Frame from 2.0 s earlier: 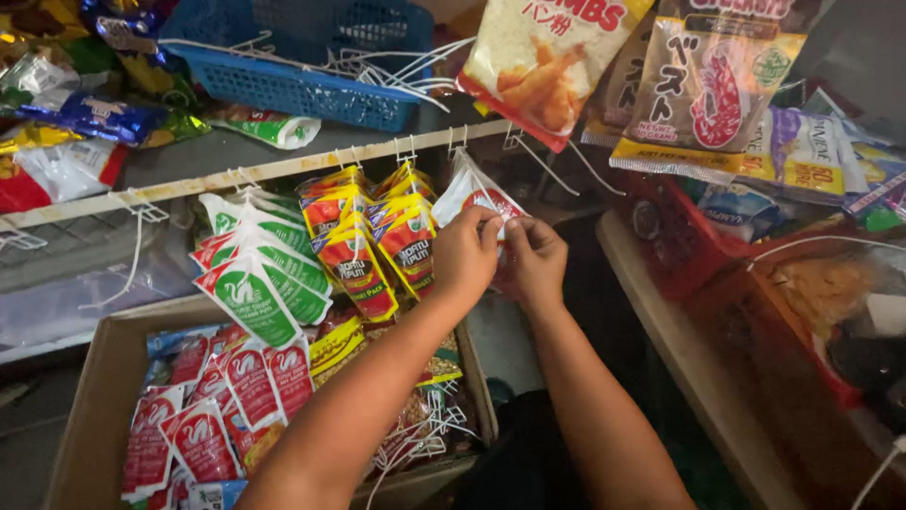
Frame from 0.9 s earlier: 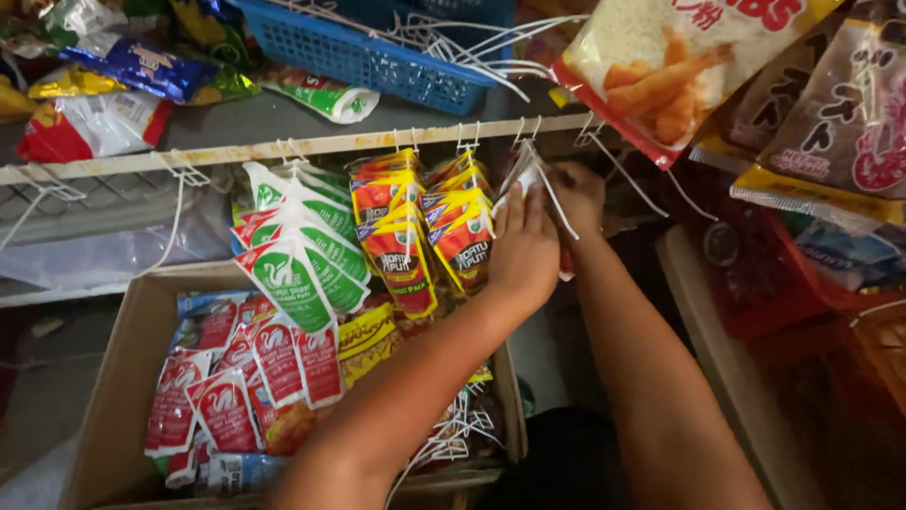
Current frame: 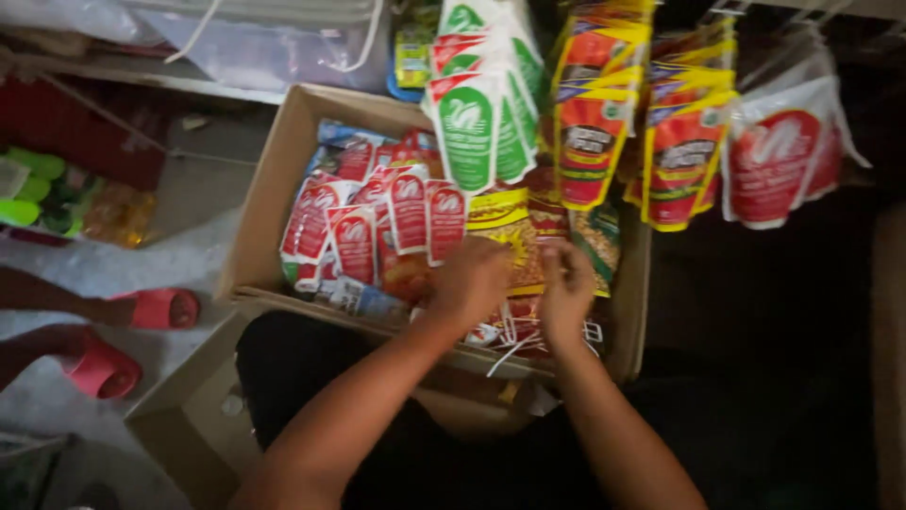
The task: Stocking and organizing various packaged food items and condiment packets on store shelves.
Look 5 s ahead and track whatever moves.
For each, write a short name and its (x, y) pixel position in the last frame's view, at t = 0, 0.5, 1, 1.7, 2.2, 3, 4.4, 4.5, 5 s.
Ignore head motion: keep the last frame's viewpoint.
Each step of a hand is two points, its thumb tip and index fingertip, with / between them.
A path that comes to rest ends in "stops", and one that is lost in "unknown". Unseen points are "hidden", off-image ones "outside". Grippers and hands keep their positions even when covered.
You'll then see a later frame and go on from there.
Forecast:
small red soy sauce sachet: hidden hidden hidden hidden hidden hidden (555, 286) (561, 292) (666, 309)
left hand: (501, 269)/(508, 258) (369, 236)/(310, 182) (370, 244)/(343, 212) (479, 234)/(458, 201) (466, 238)/(464, 228) (339, 239)/(305, 222) (537, 261)/(513, 229) (560, 254)/(554, 240) (682, 283)/(674, 268)
right hand: (549, 251)/(548, 246) (415, 279)/(408, 233) (418, 262)/(405, 231) (523, 238)/(522, 229) (583, 268)/(595, 233) (393, 259)/(385, 233) (578, 313)/(584, 254) (584, 323)/(588, 257) (700, 279)/(671, 274)

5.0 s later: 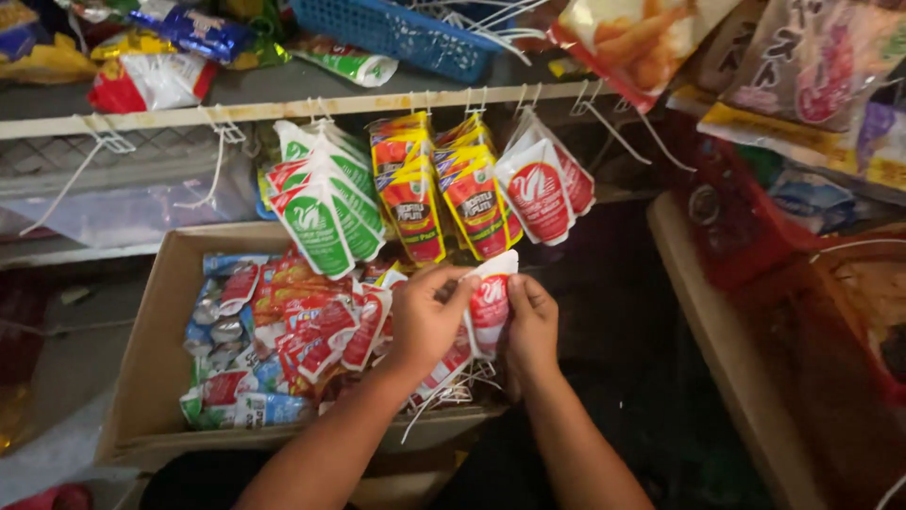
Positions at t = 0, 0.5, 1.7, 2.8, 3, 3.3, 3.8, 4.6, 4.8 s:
small red soy sauce sachet: (488, 305) (540, 304) (636, 201) (592, 158) (592, 151) (590, 133) stops
small red soy sauce sachet: hidden hidden hidden hidden hidden hidden (414, 312) (421, 287) (430, 290)
left hand: (475, 278)/(470, 271) (578, 260)/(579, 238) (660, 142)/(648, 145) (607, 169)/(604, 123) (609, 168)/(618, 127) (590, 214)/(602, 193) (405, 305)/(398, 279) (412, 285)/(411, 254) (409, 282)/(423, 265)
right hand: (515, 279)/(497, 282) (536, 259)/(520, 251) (664, 156)/(655, 151) (592, 115)/(593, 118) (618, 120)/(620, 114) (603, 197)/(599, 189) (440, 306)/(431, 302) (426, 307)/(424, 281) (432, 314)/(433, 294)

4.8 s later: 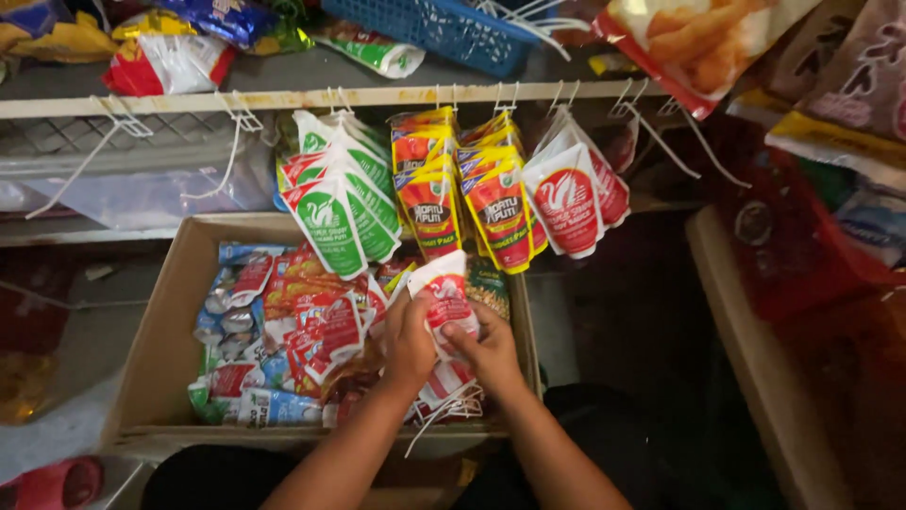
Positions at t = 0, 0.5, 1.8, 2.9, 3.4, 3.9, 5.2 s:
small red soy sauce sachet: (446, 303) (507, 303) (693, 223) (655, 173) (648, 148) stops
small red soy sauce sachet: hidden hidden hidden hidden hidden (451, 331) (589, 289)
left hand: (424, 295)/(440, 278) (492, 267)/(500, 234) (703, 178)/(704, 166) (655, 196)/(650, 169) (628, 267)/(626, 256) (442, 317)/(439, 299) (603, 311)/(577, 270)
right hand: (446, 328)/(449, 306) (524, 298)/(500, 298) (722, 180)/(712, 174) (663, 132)/(662, 130) (665, 190)/(665, 186) (493, 319)/(489, 314) (637, 272)/(623, 271)

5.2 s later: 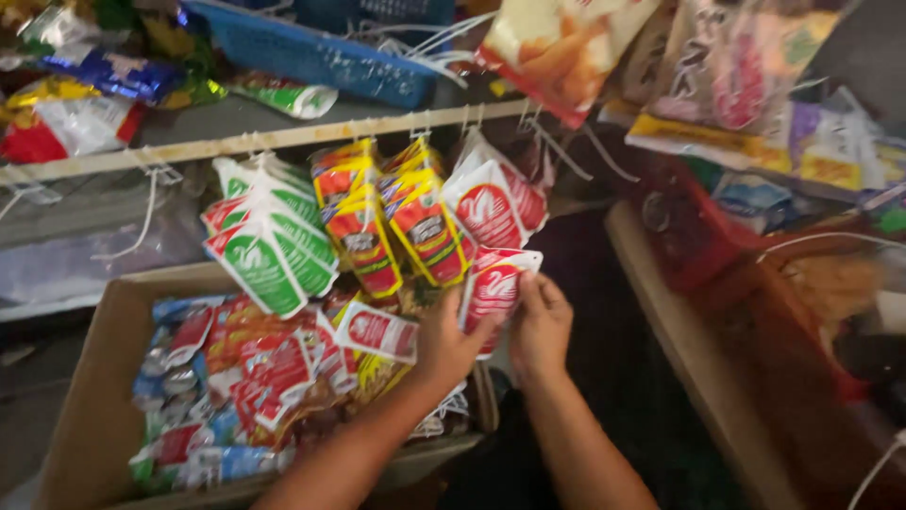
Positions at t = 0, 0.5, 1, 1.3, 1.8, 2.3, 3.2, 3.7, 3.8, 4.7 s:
small red soy sauce sachet: (494, 297) (577, 243) (577, 229) (565, 229) (543, 188) (540, 180) stops
small red soy sauce sachet: (379, 333) (379, 333) (379, 333) (379, 333) (379, 333) (379, 333) (369, 356) (405, 354) (421, 354) (566, 255)
left hand: (500, 315)/(475, 282) (586, 200)/(579, 188) (577, 182)/(566, 185) (555, 183)/(551, 178) (547, 203)/(541, 163) (464, 318)/(466, 311) (361, 385)/(357, 354) (380, 341)/(364, 307) (401, 321)/(402, 305) (566, 214)/(563, 211)
right hand: (528, 276)/(517, 276) (596, 210)/(590, 206) (592, 189)/(584, 186) (578, 187)/(571, 183) (541, 151)/(538, 159) (516, 251)/(517, 246) (396, 388)/(401, 349) (434, 358)/(425, 360) (445, 353)/(429, 349) (586, 229)/(578, 220)

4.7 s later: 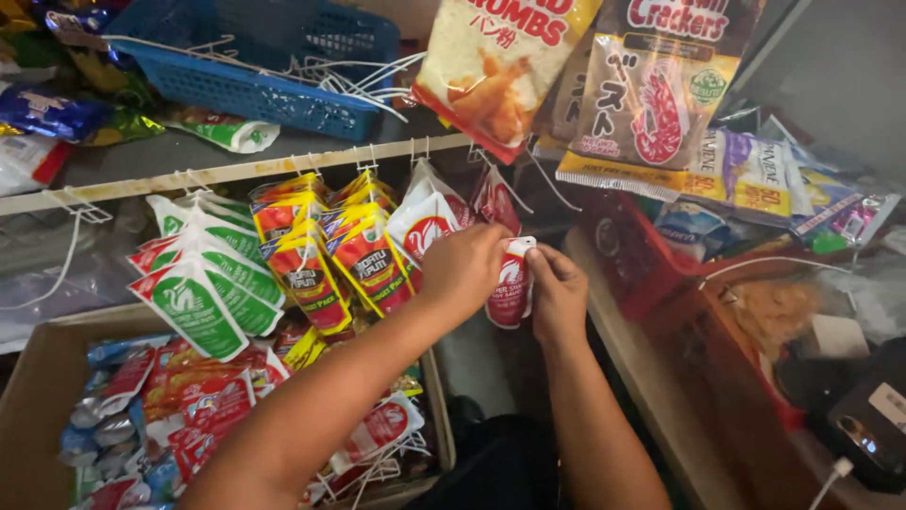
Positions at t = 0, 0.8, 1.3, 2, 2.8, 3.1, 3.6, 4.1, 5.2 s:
small red soy sauce sachet: (510, 283) (519, 246) (501, 211) (499, 202) stops
small red soy sauce sachet: (379, 428) (379, 428) (379, 428) (405, 428) (399, 406) (426, 374) (510, 287) (528, 253) (529, 249)
left hand: (507, 243)/(505, 240) (507, 207)/(504, 202) (494, 230)/(482, 198) (397, 395)/(396, 387) (375, 397)/(373, 394) (395, 370)/(401, 363) (497, 260)/(508, 243) (532, 208)/(520, 206) (518, 204)/(510, 200)
right hand: (534, 254)/(526, 245) (528, 213)/(520, 204) (504, 183)/(499, 183) (427, 357)/(424, 351) (432, 369)/(431, 354) (442, 344)/(435, 340) (529, 259)/(525, 251) (543, 213)/(536, 213) (537, 212)/(531, 208)

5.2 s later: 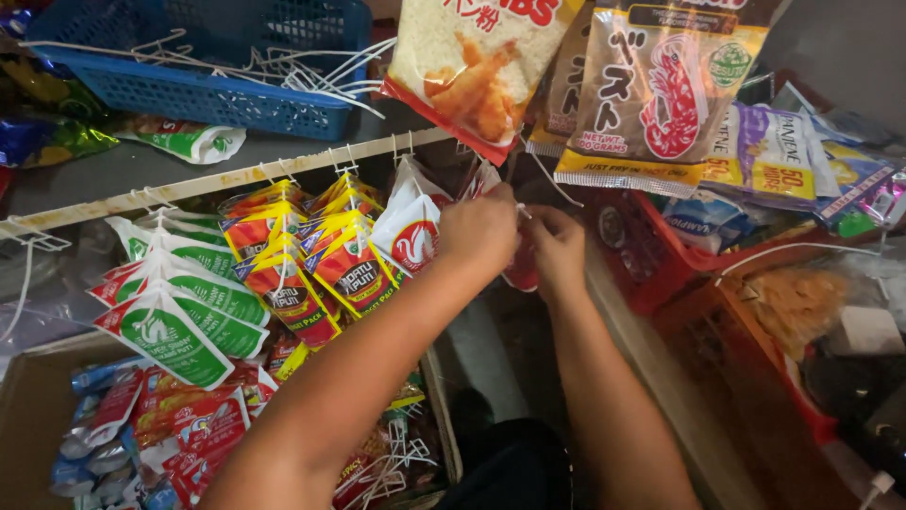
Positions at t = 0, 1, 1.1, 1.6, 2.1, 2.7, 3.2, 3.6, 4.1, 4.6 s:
small red soy sauce sachet: (521, 255) (483, 201) stops
small red soy sauce sachet: (251, 426) (251, 426) (251, 426) (258, 416) (272, 425) (369, 407) (498, 322) (523, 269) (523, 253) (507, 230)
left hand: (507, 210)/(497, 205) (444, 344)/(452, 326) (400, 371)/(407, 355) (287, 442)/(275, 419) (280, 454)/(285, 448) (336, 409)/(320, 367) (516, 251)/(514, 249) (523, 208)/(521, 207) (518, 204)/(517, 203) (511, 234)/(515, 205)
right hand: (528, 215)/(522, 210) (468, 293)/(466, 289) (422, 332)/(419, 327) (305, 440)/(298, 421) (328, 401)/(304, 424) (412, 354)/(398, 351) (523, 263)/(513, 258) (538, 218)/(531, 216) (535, 211)/(528, 208) (522, 201)/(516, 192)

